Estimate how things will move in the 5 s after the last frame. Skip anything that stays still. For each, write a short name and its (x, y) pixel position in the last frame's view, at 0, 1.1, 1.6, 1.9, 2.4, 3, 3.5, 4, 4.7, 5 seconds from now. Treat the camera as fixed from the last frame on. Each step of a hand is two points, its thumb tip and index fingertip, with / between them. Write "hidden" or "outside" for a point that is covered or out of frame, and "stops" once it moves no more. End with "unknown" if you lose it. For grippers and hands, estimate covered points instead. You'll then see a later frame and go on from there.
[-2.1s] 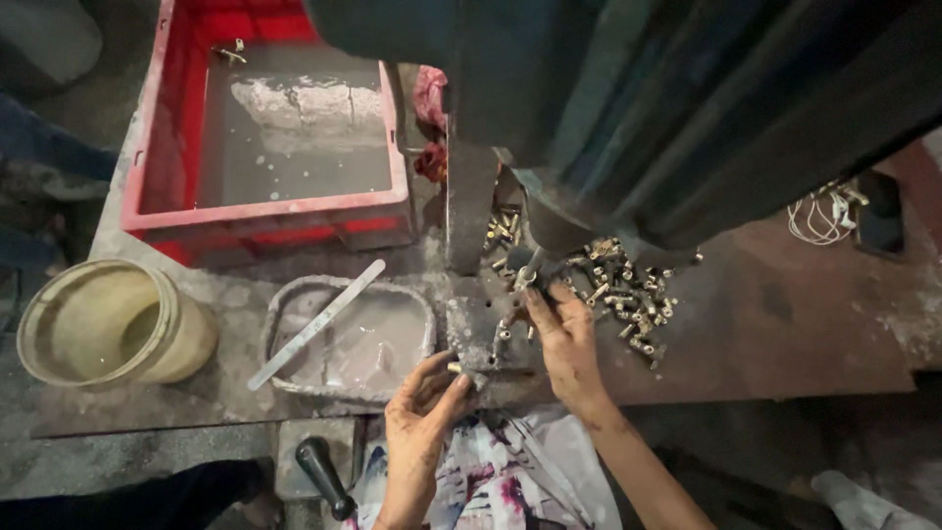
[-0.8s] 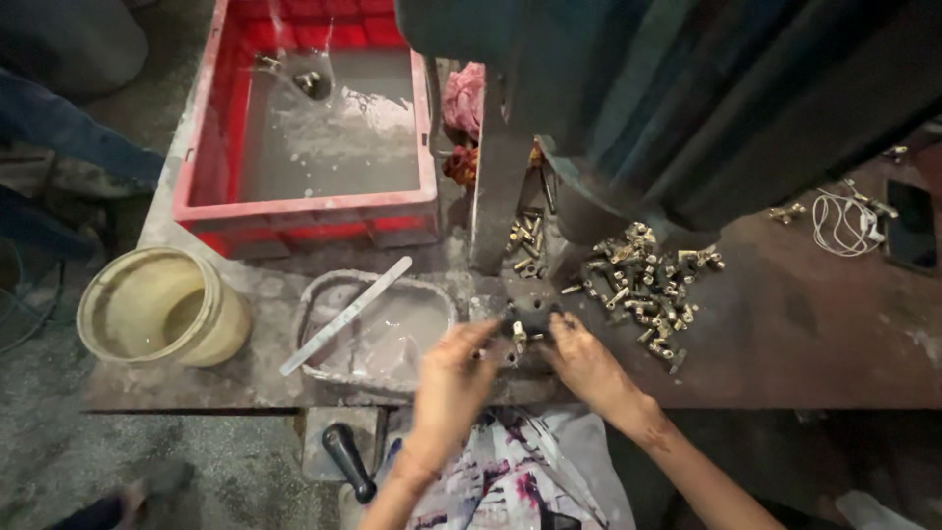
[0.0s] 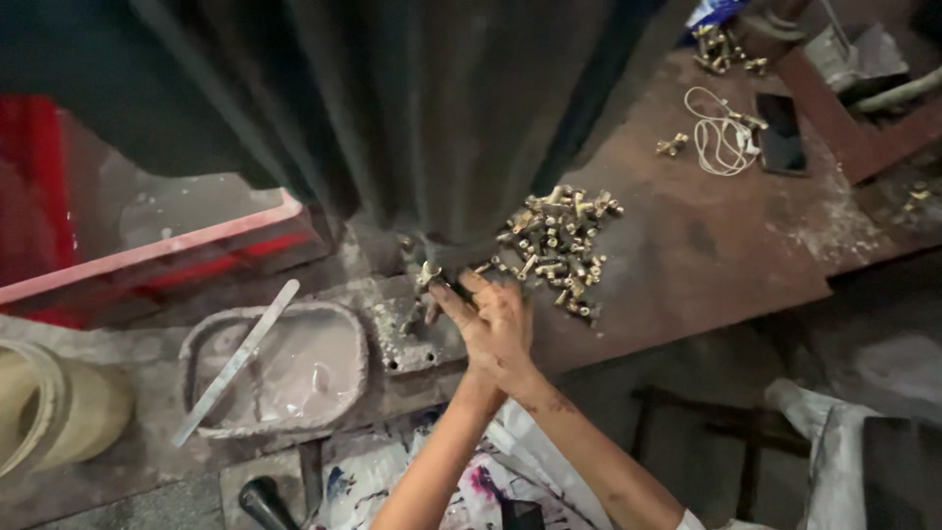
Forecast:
black handheld valve holder: (445, 281) (450, 261) (450, 263) (452, 273) (449, 271) (455, 268) (443, 272) (445, 274) (454, 271) (457, 269)
brass valve body: (427, 277) (445, 266) (446, 270) (448, 280) (443, 277) (449, 279) (439, 284) (440, 287) (451, 280) (449, 280)
small brass tapered plug: hidden (517, 335) (517, 335) (517, 335) (506, 327) (420, 362) (323, 401) (407, 397) (391, 374) (383, 364)
left hand: (504, 314)/(505, 299) (447, 375)/(465, 336) (453, 379)/(476, 340) (463, 379)/(488, 337) (506, 370)/(508, 355) (314, 427)/(329, 395) (333, 406)/(336, 386) (419, 405)/(412, 392) (414, 348)/(411, 315) (398, 376)/(385, 352)
right hand: (439, 295)/(452, 293) (463, 288)/(441, 278) (462, 290)/(439, 282) (461, 290)/(438, 281) (458, 290)/(436, 280) (452, 295)/(444, 289) (443, 300)/(431, 287) (444, 299)/(433, 290) (455, 299)/(445, 290) (455, 295)/(445, 289)

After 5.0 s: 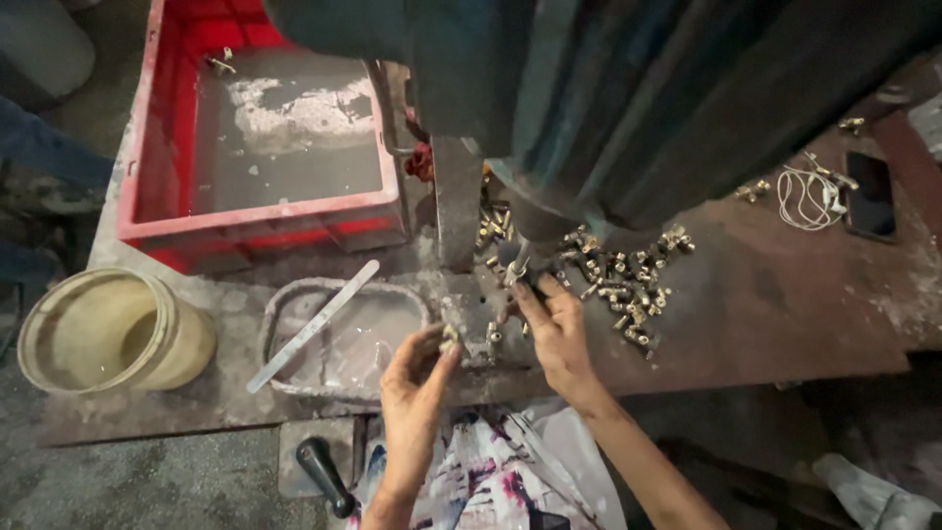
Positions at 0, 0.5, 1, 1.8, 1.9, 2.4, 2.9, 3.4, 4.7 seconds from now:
black handheld valve holder: (523, 264) (531, 275) (539, 398) (527, 277) (525, 277) (527, 302) (530, 261) (517, 261) (512, 261)
brass valve body: (514, 272) (514, 346) (515, 421) hidden hidden hidden hidden hidden hidden
brass valve body: (495, 337) (495, 337) (495, 337) (519, 274) (510, 271) (514, 269) (518, 267) (508, 267) (500, 272)
brass valve body: hidden hidden hidden hidden hidden hidden (557, 337) hidden (498, 332)
small brass tapered plug: (563, 328) (563, 328) (563, 328) (563, 328) (563, 328) (563, 328) (563, 328) hidden (433, 360)
left hand: (455, 355)/(445, 331) (481, 309)/(484, 269) (488, 405)/(495, 385) (489, 299)/(491, 262) (487, 326)/(493, 287) (552, 319)/(551, 310) (544, 360)/(553, 332) (535, 343)/(543, 314) (414, 380)/(416, 368)
right hand: (518, 287)/(508, 281) (520, 297)/(510, 284) (535, 404)/(528, 379) (512, 294)/(506, 277) (509, 292)/(503, 281) (507, 298)/(522, 283) (529, 287)/(513, 278) (528, 285)/(509, 277) (507, 287)/(495, 276)

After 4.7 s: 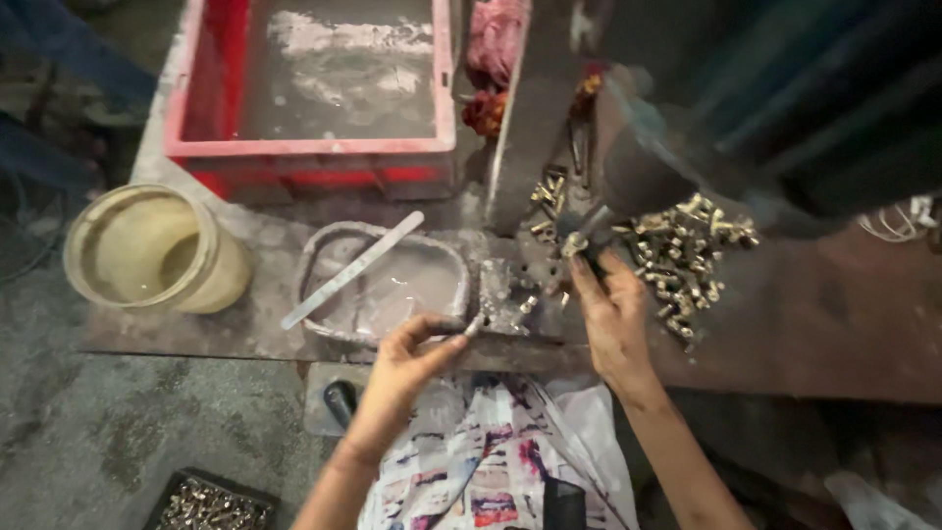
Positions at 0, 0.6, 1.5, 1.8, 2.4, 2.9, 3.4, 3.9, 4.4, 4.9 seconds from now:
black handheld valve holder: (581, 236) (580, 251) (582, 246) (584, 250) (576, 284) (566, 292) (589, 256) (579, 279) (570, 254) (587, 243)
brass valve body: (573, 244) (575, 255) (584, 253) (580, 251) (567, 277) (354, 22) hidden hidden hidden hidden
brass valve body: (527, 306) (527, 306) (527, 306) (527, 306) (527, 306) (527, 306) (562, 250) (541, 248) (523, 247) (550, 243)
small brass tapered plug: (475, 324) (527, 327) (507, 300) (502, 304) hidden hidden hidden hidden hidden hidden
left hand: (459, 341)/(461, 329) (523, 353)/(522, 335) (518, 320)/(510, 292) (524, 325)/(507, 283) (538, 307)/(543, 281) (493, 297)/(496, 260) (552, 281)/(539, 244) (666, 290)/(672, 270) (628, 311)/(631, 284) (592, 349)/(611, 319)
right hand: (572, 262)/(560, 248) (575, 268)/(565, 253) (577, 266)/(565, 252) (578, 268)/(566, 253) (569, 323)/(564, 304) (562, 320)/(569, 296) (574, 269)/(565, 263) (564, 267)/(552, 263) (561, 260)/(577, 248) (590, 266)/(568, 252)

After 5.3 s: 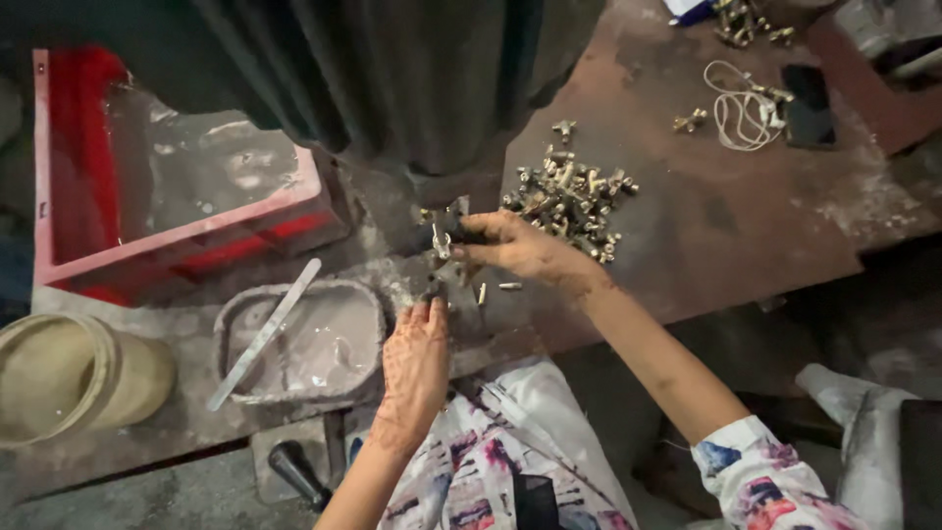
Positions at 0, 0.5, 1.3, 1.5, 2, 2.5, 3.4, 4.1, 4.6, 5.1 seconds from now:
black handheld valve holder: (449, 234) (449, 241) (438, 230) (434, 233) (439, 235) (443, 243) (459, 275) (458, 295) (454, 244) (443, 248)
brass valve body: (440, 241) (442, 246) (443, 240) (432, 241) (435, 241) (438, 251) (438, 271) hidden hidden hidden
brass valve body: (458, 306) (433, 310) (433, 310) (433, 310) (433, 310) (433, 310) (433, 310) (437, 273) (439, 243) (433, 245)
small brass tapered plug: (509, 286) (449, 308) (336, 351) (380, 339) hidden hidden hidden hidden hidden hidden
left hand: (438, 331)/(439, 299) (485, 366)/(491, 356) (337, 360)/(345, 348) (390, 361)/(387, 348) (422, 353)/(415, 338) (417, 303)/(409, 284) (400, 299)/(409, 251) (315, 309)/(308, 282) (415, 268)/(409, 235) (527, 229)/(511, 206)
right hand: (453, 258)/(437, 251) (445, 257)/(436, 248) (438, 256)/(428, 250) (430, 255)/(420, 241) (435, 260)/(424, 250) (440, 261)/(430, 252) (455, 276)/(450, 266) (469, 320)/(453, 302) (445, 267)/(438, 258) (440, 268)/(447, 254)

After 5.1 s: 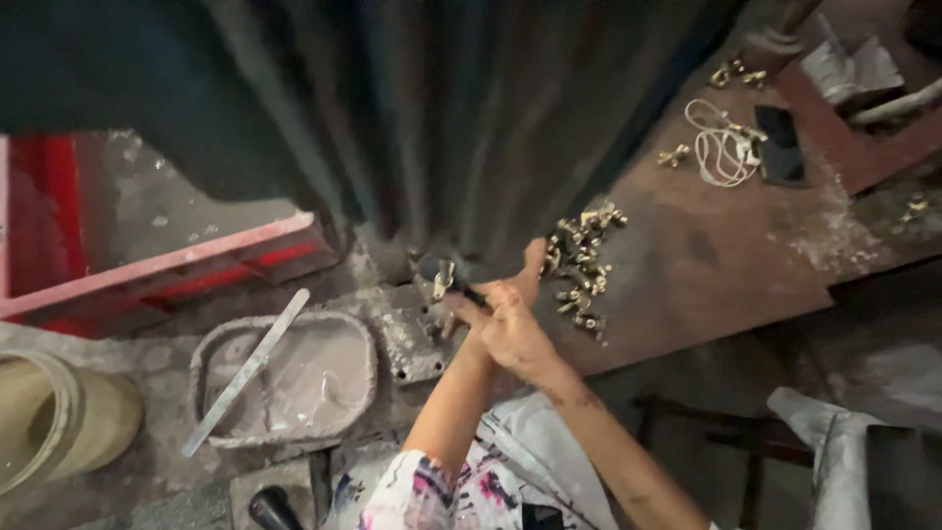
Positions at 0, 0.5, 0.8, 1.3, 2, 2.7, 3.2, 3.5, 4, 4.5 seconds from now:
brass valve body: hidden (522, 372) (506, 365) (481, 353) (447, 337) stops
small brass tapered plug: hidden hidden hidden (515, 331) hidden hidden (405, 361) (432, 365) (417, 367) (399, 371)
left hand: (534, 260)/(518, 235) (510, 358)/(506, 344) (503, 406)/(505, 381) (454, 387)/(459, 343) (481, 425)/(493, 396) (343, 403)/(347, 391) (413, 390)/(406, 375) (437, 381)/(430, 368) (444, 338)/(443, 320) (412, 377)/(392, 345)
right hand: (452, 303)/(457, 287) (451, 292)/(435, 284) (462, 294)/(440, 287) stops

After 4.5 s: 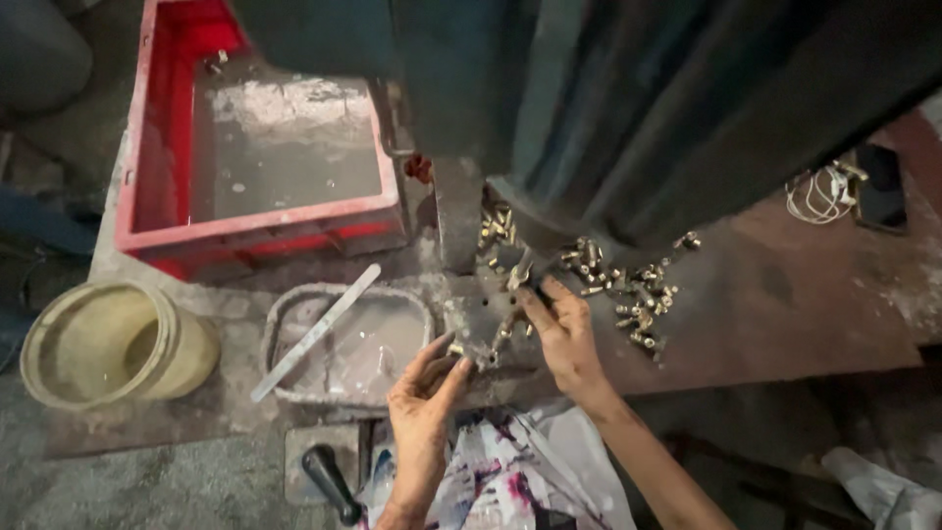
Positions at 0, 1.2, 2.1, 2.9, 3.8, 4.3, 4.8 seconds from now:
black handheld valve holder: (527, 274) (519, 322) (508, 273) (528, 261) (532, 271) (519, 262) (512, 267)
brass valve body: (517, 275) (290, 107) hidden hidden hidden hidden hidden
brass valve body: (502, 334) hidden (488, 266) (513, 269) (516, 264) (515, 272) (507, 276)
left hand: (465, 358)/(449, 325) (386, 329)/(383, 297) (600, 294)/(605, 271) (528, 376)/(555, 340) (575, 401)/(582, 391) (392, 392)/(401, 370) (430, 384)/(428, 368)
right hand: (521, 290)/(510, 277) (527, 345)/(516, 323) (496, 284)/(510, 271) (525, 288)/(508, 281) (519, 287)/(512, 280) (520, 289)/(509, 277) (512, 287)/(501, 279)

